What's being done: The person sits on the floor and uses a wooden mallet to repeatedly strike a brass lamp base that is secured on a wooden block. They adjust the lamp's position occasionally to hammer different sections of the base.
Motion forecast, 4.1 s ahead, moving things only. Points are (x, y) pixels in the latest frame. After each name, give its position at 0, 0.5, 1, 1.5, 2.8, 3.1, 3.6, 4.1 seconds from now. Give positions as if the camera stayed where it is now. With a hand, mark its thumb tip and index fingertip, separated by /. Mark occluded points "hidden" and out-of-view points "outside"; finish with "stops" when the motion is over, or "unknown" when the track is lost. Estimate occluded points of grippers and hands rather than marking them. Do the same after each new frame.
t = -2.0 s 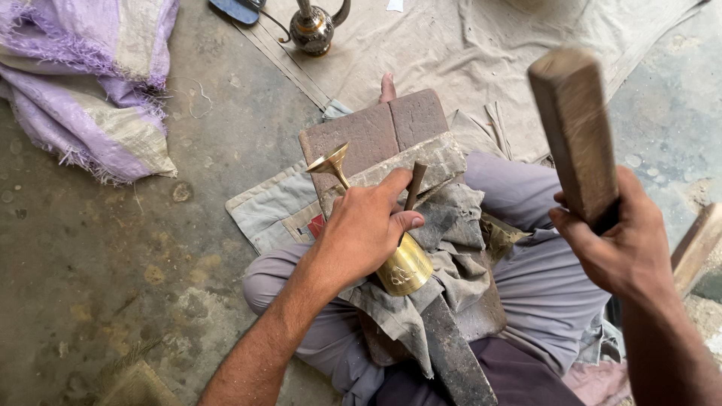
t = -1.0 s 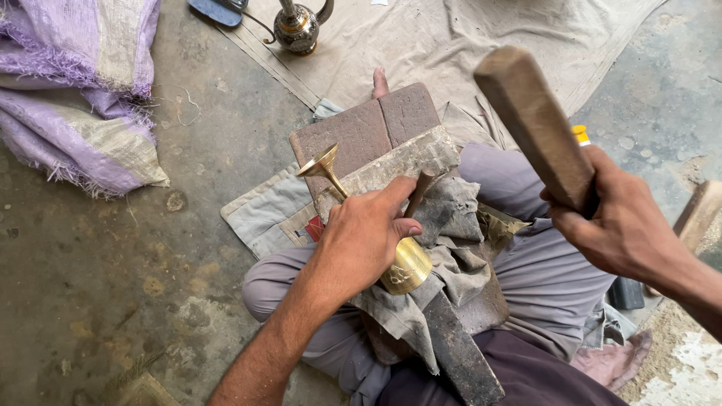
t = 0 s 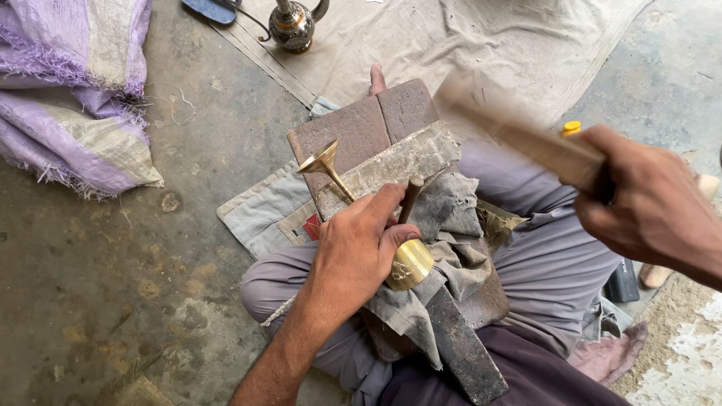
wooden bar mallet: (553, 151) (559, 144) (545, 168) (535, 160) (576, 177) (564, 191) (562, 172) (526, 184)
small metal chisel: (407, 205) (411, 209) (397, 223) (382, 224) (410, 229) (405, 237) (403, 236) (383, 242)
left hand: (421, 230)/(405, 196) (420, 236)/(408, 202) (413, 238)/(400, 207) (407, 238)/(386, 217) (389, 244)/(409, 216) (390, 246)/(419, 214) (390, 247)/(407, 219) (404, 249)/(395, 227)
right hand: (589, 194)/(576, 155) (588, 180)/(582, 141) (601, 176)/(582, 139) (584, 181)/(578, 138) (570, 209)/(587, 173) (588, 190)/(585, 169) (566, 189)/(576, 151) (577, 181)/(561, 157)

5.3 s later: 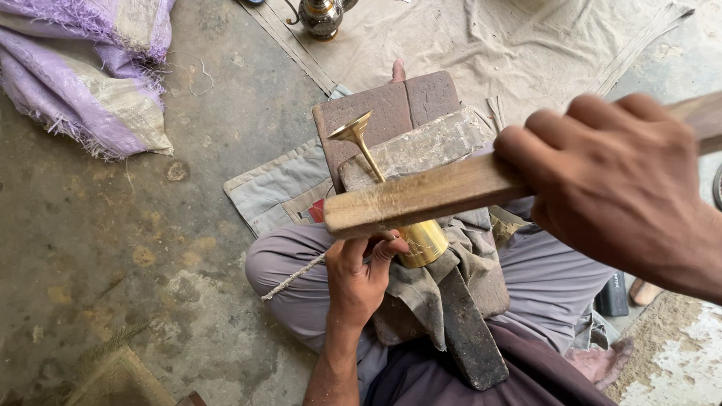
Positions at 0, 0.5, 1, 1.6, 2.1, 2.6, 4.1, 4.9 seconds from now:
wooden bar mallet: (496, 176) (467, 184) (482, 175) (463, 180) (469, 176) (438, 182) (588, 171) (638, 236)
small metal chisel: (381, 235) (377, 243) (373, 239) (373, 242) (372, 246) (377, 249) (422, 220) (448, 250)
left hand: (402, 239)/(392, 227) (399, 241)/(393, 235) (392, 245)/(386, 236) (395, 246)/(384, 239) (395, 251)/(386, 245) (394, 252)/(387, 241) (410, 234)/(423, 199) (417, 248)/(455, 239)
right hand: (527, 167)/(536, 150) (504, 185)/(497, 155) (494, 170)/(506, 149) (484, 180)/(476, 163) (451, 174)/(464, 148) (439, 175)/(428, 155) (607, 182)/(610, 147) (584, 232)/(597, 195)

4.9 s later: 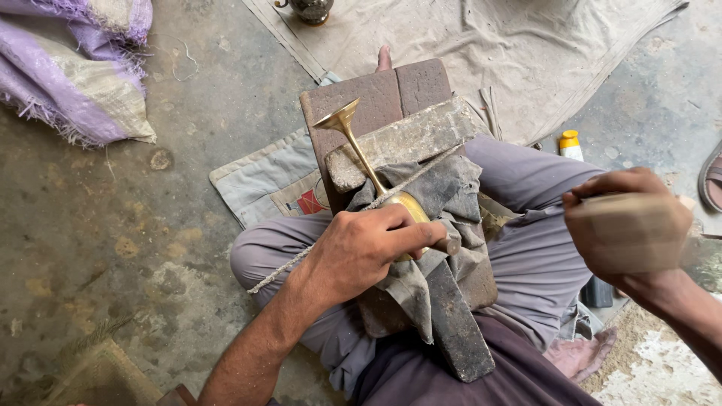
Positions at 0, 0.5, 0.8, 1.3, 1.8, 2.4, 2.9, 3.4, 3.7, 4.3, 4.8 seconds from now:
wooden bar mallet: (626, 229) (624, 227) (582, 224) (645, 242) (568, 216) (575, 208) (585, 222) (553, 221) (519, 223) (441, 209) (541, 240)
small metal chisel: (438, 242) (417, 234) (423, 238) (424, 249) (408, 239) (406, 240) (400, 240) (334, 235) (346, 234) (370, 235) (330, 245)
left hand: (407, 240)/(444, 231) (399, 234)/(422, 219) (409, 240)/(425, 225) (411, 250)/(431, 236) (394, 236)/(414, 220) (391, 238)/(410, 229) (386, 239)/(407, 228) (360, 229)/(351, 223) (366, 243)/(361, 235) (391, 247)/(370, 230) (354, 251)/(338, 234)
right hand: (573, 225)/(587, 188) (576, 225)/(606, 176) (590, 203)/(595, 177) (575, 205)/(595, 180) (595, 209)/(591, 172) (600, 210)/(590, 170) (576, 216)/(579, 168) (571, 223)/(570, 186) (496, 270)/(499, 236) (460, 267)/(440, 237) (536, 228)/(525, 203)

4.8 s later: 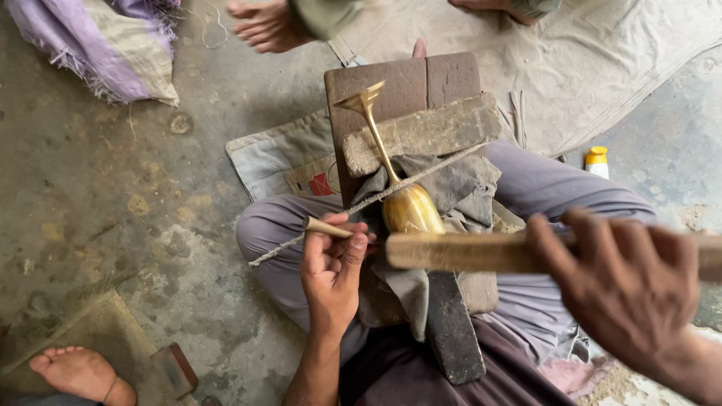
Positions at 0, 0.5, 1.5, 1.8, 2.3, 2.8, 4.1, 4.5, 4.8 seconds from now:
wooden bar mallet: (553, 254) (572, 181) (519, 179) (544, 172) (528, 164) (526, 167) (580, 169) (576, 188) (606, 182)
small metal chisel: (336, 230) (353, 228) (381, 227) (386, 230) (388, 225) (388, 225) (422, 214) (419, 216) (398, 208)
left hand: (360, 239)/(346, 220) (384, 235)/(362, 214) (404, 233)/(390, 219) (410, 231)/(392, 226) (415, 228)/(398, 223) (410, 231)/(394, 226) (432, 235)/(426, 198) (428, 233)/(416, 209) (421, 224)/(403, 207)
right hand: (550, 241)/(543, 213) (604, 197)/(598, 140) (597, 191)/(566, 133) (638, 175)/(602, 118) (577, 169)/(537, 112) (581, 178)/(549, 123) (624, 182)/(613, 139) (628, 204)/(618, 162) (643, 188)/(635, 135)

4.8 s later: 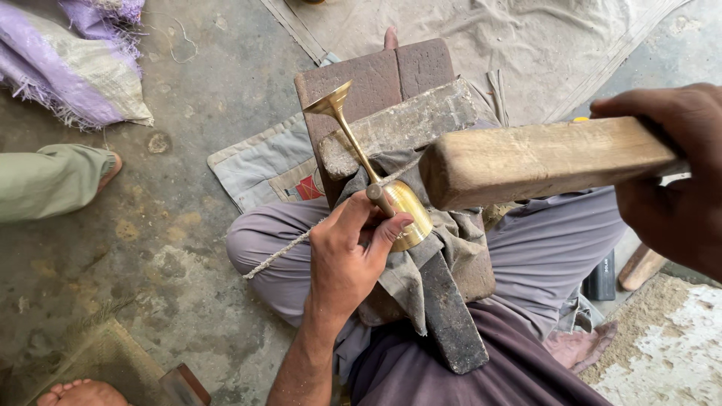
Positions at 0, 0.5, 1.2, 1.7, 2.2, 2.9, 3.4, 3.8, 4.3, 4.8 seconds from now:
wooden bar mallet: (587, 156) (528, 145) (582, 171) (557, 219) (628, 215) (556, 228) (578, 209) (595, 222) (642, 213) (612, 226)
small metal chisel: (385, 205) (384, 208) (424, 203) (446, 213) (433, 212) (444, 223) (438, 216) (446, 225) (437, 221) (452, 232)
left hand: (409, 218)/(390, 203) (407, 218)/(389, 205) (431, 228)/(426, 193) (430, 234)/(441, 206) (429, 236)/(436, 203) (422, 241)/(446, 215) (427, 243)/(437, 210) (420, 237)/(447, 217) (423, 242)/(439, 210) (421, 237)/(449, 226)
right hand: (624, 157)/(610, 107) (581, 142)/(564, 111) (602, 187)/(617, 153) (574, 222)/(583, 202) (567, 226)/(581, 212) (553, 235)/(570, 219) (568, 225)/(592, 203) (549, 238)/(568, 223) (563, 241)/(585, 215) (555, 242)/(565, 231)

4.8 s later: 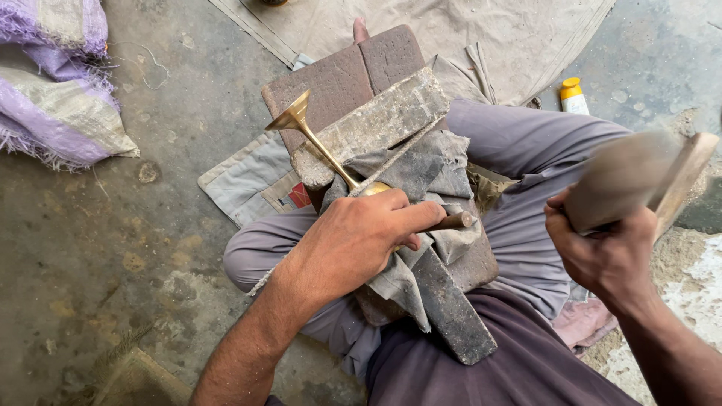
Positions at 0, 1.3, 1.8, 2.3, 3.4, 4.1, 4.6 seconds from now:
wooden bar mallet: (611, 189) (636, 213) (583, 203) (572, 185) (513, 100) (493, 47) (526, 104)
small metal chisel: (442, 223) (446, 227) (288, 261) (311, 259) (351, 157) (364, 158) (394, 154)
left hand: (412, 232)/(438, 218) (408, 228)/(446, 218) (313, 258)/(301, 250) (333, 256)/(318, 248) (377, 158)/(348, 152) (387, 170)/(357, 150) (411, 178)/(392, 149)
right hand: (554, 214)/(564, 201) (563, 218)/(590, 206) (554, 210)/(576, 198) (544, 196)/(562, 184) (536, 160)/(533, 102) (543, 91)/(524, 50) (555, 111)/(541, 86)

